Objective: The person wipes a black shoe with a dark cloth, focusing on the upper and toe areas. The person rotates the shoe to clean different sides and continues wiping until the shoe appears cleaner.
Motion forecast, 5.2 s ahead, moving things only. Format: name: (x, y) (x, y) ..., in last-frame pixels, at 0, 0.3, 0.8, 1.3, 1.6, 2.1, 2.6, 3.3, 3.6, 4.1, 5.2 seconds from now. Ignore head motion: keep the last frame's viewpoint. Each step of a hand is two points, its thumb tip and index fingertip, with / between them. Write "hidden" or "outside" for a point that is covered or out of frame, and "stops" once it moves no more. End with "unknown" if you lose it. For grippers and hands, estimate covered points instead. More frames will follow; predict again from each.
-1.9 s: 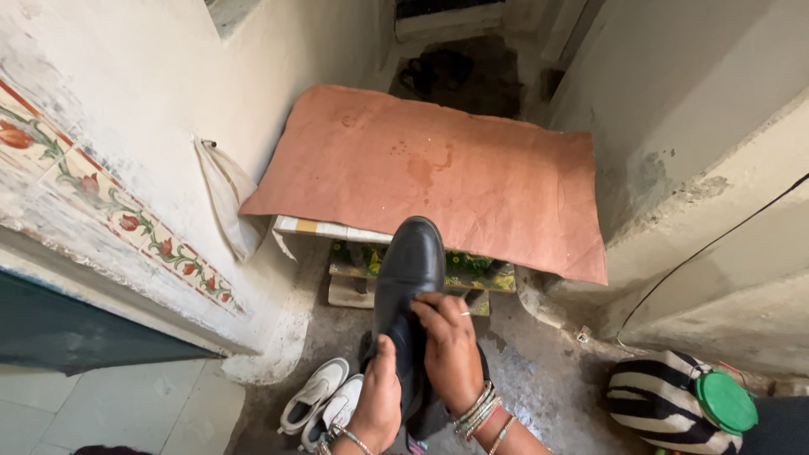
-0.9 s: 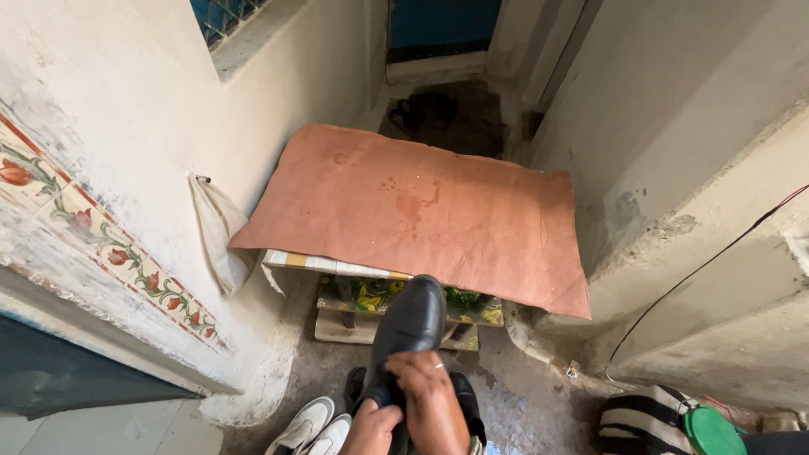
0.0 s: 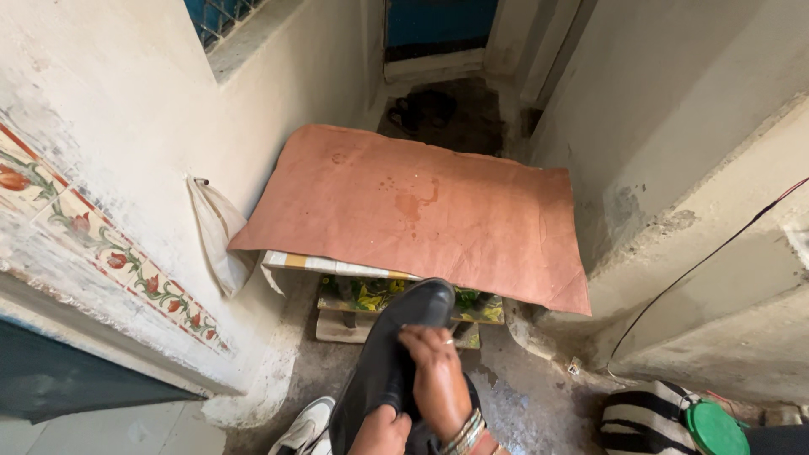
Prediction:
black leather shoe: (389, 354) (377, 366) (379, 368) (381, 365) (385, 362) (390, 349) (390, 348) (380, 385) (381, 385) (381, 390) (382, 391)
left hand: (403, 430)/(399, 432) (397, 421)/(391, 410) (396, 422)/(393, 387) (396, 422)/(393, 380) (396, 420)/(394, 380) (393, 410)/(388, 388) (394, 412)/(391, 413) (403, 431)/(399, 436) (403, 434)/(400, 438) (398, 440)/(398, 442) (400, 444)/(397, 445)
right hand: (421, 362)/(401, 339) (416, 370)/(393, 349) (414, 366)/(394, 345) (414, 373)/(392, 353) (411, 376)/(391, 356) (410, 377)/(393, 357) (410, 386)/(388, 362) (417, 369)/(395, 350) (418, 363)/(396, 345) (417, 368)/(392, 350) (421, 377)/(396, 359)

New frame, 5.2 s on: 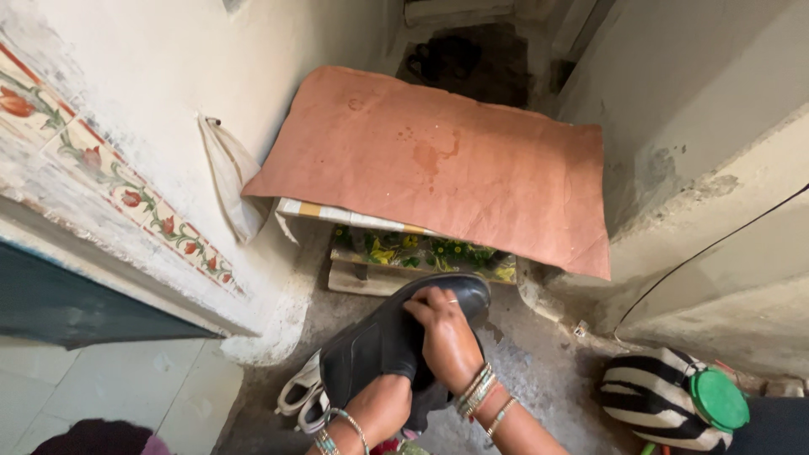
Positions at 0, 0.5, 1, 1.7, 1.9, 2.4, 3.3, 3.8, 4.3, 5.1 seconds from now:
black leather shoe: (389, 341) (386, 341) (404, 320) (409, 318) (402, 317) (408, 324) (406, 327) (405, 299) (385, 281) (402, 293)
dark cloth: (430, 394) (426, 394) (432, 378) (445, 360) (432, 365) (451, 352) (435, 377) (421, 315) (463, 361) hidden
left hand: (405, 391)/(402, 392) (401, 391)/(398, 391) (407, 388)/(407, 387) (406, 385)/(408, 354) (408, 383)/(409, 363) (415, 387)/(407, 386) (409, 386)/(407, 358) (382, 342)/(402, 344) (333, 324)/(378, 316) (363, 330)/(398, 315)
right hand: (431, 330)/(407, 311) (429, 330)/(407, 309) (450, 313)/(431, 285) (463, 293)/(449, 265) (450, 309)/(429, 282) (468, 291)/(451, 262) (457, 309)/(440, 280) (431, 333)/(411, 307) (407, 341)/(391, 313) (418, 342)/(401, 315)

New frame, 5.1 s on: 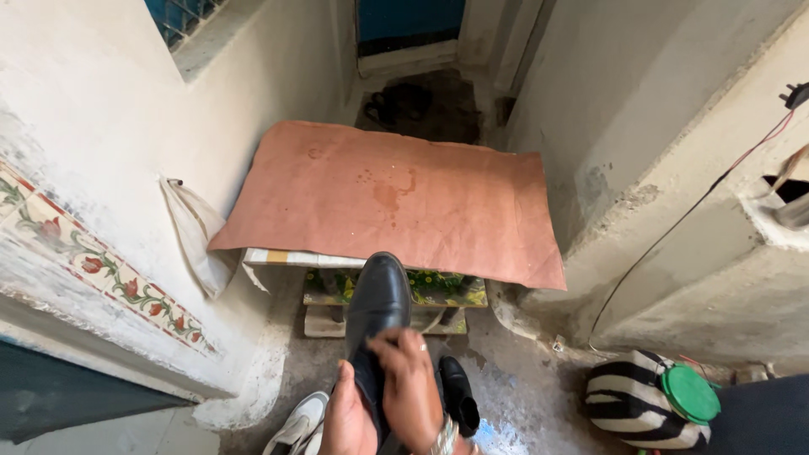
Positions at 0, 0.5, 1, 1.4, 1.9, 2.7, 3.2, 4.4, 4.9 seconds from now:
black leather shoe: (375, 324) (375, 321) (381, 316) (382, 331) (406, 331) (488, 350) (555, 354) (571, 391) (579, 443)
dark cloth: hidden hidden hidden hidden (424, 345) (492, 379) (564, 401) (583, 439) outside
left hand: (341, 364)/(374, 345) (345, 357)/(382, 338) (353, 353)/(387, 336) (355, 356)/(390, 342) (369, 347)/(410, 345) (438, 349)/(486, 359) (510, 353)/(562, 373) (520, 380)/(559, 418) (524, 429)/outside
right hand: (391, 365)/(373, 341) (396, 364)/(377, 340) (400, 356)/(385, 334) (406, 366)/(388, 343) (421, 366)/(411, 339) (502, 414)/(495, 379) (570, 428)/(569, 396) outside/(571, 420) outside

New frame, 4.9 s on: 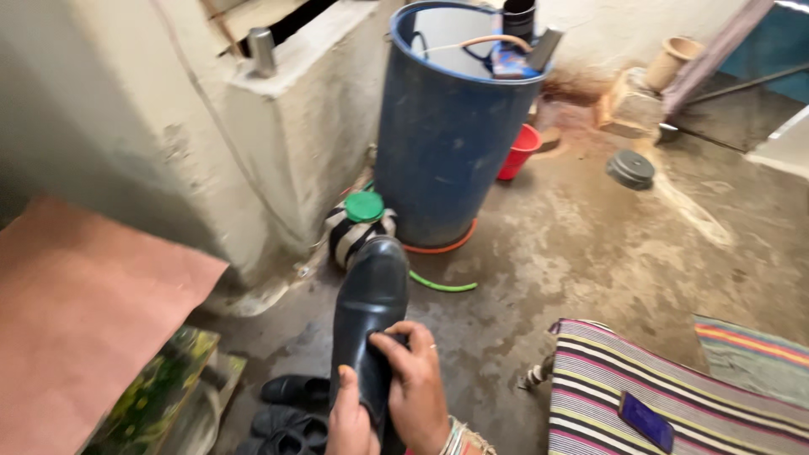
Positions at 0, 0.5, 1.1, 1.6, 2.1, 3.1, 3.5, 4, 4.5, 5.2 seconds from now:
black leather shoe: (368, 318) (397, 304) (415, 303) (436, 311) (423, 331) (436, 334) (438, 337) (427, 331) (414, 329) (394, 321)
dark cloth: (394, 339) (429, 330) (469, 307) (488, 321) (484, 334) (504, 304) (507, 310) (482, 320) (456, 323) (431, 313)
left hand: (339, 367)/(371, 350) (365, 346)/(400, 331) (421, 355)/(425, 346) (448, 393)/(452, 398) (446, 404)/(447, 405) (449, 390)/(437, 378) (451, 391)/(446, 386) (448, 398)/(447, 398) (443, 387)/(444, 387) (420, 378)/(423, 376)
right hand: (388, 367)/(371, 341) (426, 353)/(411, 326) (466, 335)/(453, 306) (488, 352)/(469, 322) (490, 357)/(467, 326) (507, 337)/(489, 303) (507, 343)/(489, 308) (491, 347)/(470, 316) (469, 348)/(445, 322) (441, 343)/(416, 319)

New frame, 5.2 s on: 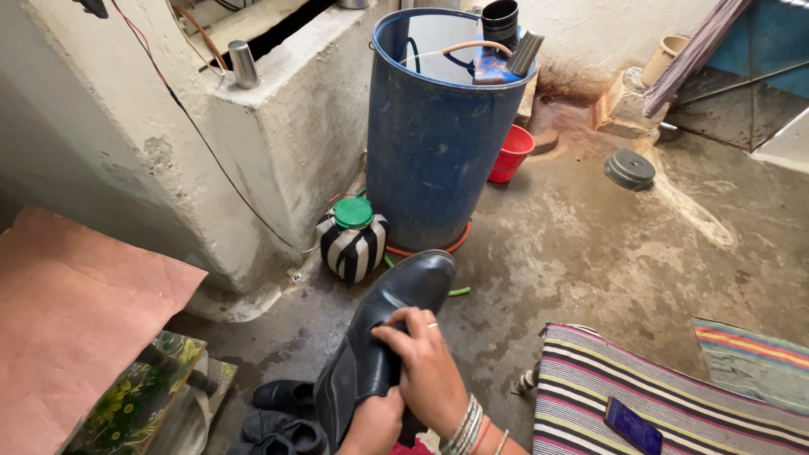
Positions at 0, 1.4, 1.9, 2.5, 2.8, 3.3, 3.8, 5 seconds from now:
black leather shoe: (374, 334) (364, 311) (368, 312) (364, 317) (374, 333) (379, 337) (376, 339) (351, 361)
dark cloth: (394, 327) (392, 335) (404, 323) (391, 344) (411, 309) (415, 296) (407, 301) (376, 315)
left hand: (399, 392)/(403, 390) (318, 357)/(372, 329) (313, 358)/(372, 330) (308, 359)/(370, 332) (313, 363)/(378, 336) (323, 362)/(384, 339) (329, 368)/(384, 343) (387, 410)/(393, 402)
right hand: (405, 357)/(379, 333) (397, 357)/(375, 330) (400, 352)/(378, 327) (401, 361)/(378, 334) (410, 336)/(392, 309) (418, 318)/(398, 290) (415, 320)/(395, 291) (387, 335)/(361, 308)

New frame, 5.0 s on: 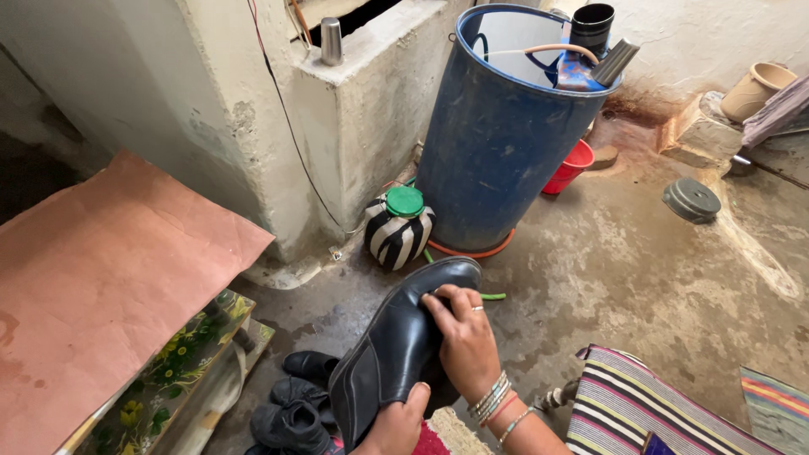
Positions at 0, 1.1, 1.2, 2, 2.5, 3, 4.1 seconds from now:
black leather shoe: (394, 344) (381, 344) (387, 343) (386, 340) (389, 339) (390, 333) (276, 363)
dark cloth: (440, 303) (440, 359) (448, 358) (452, 354) (453, 366) (449, 355) (288, 387)
left hand: (425, 398)/(430, 391) (416, 385)/(412, 383) (417, 384)/(413, 382) (421, 375)/(415, 374) (429, 362)/(421, 360) (431, 357)/(420, 353) (235, 438)/(290, 368)
right hand: (448, 325)/(427, 294) (436, 304)/(414, 280) (439, 296)/(418, 272) (426, 295)/(403, 278) (427, 306)/(401, 289) (422, 297)/(395, 280) (314, 399)/(270, 391)

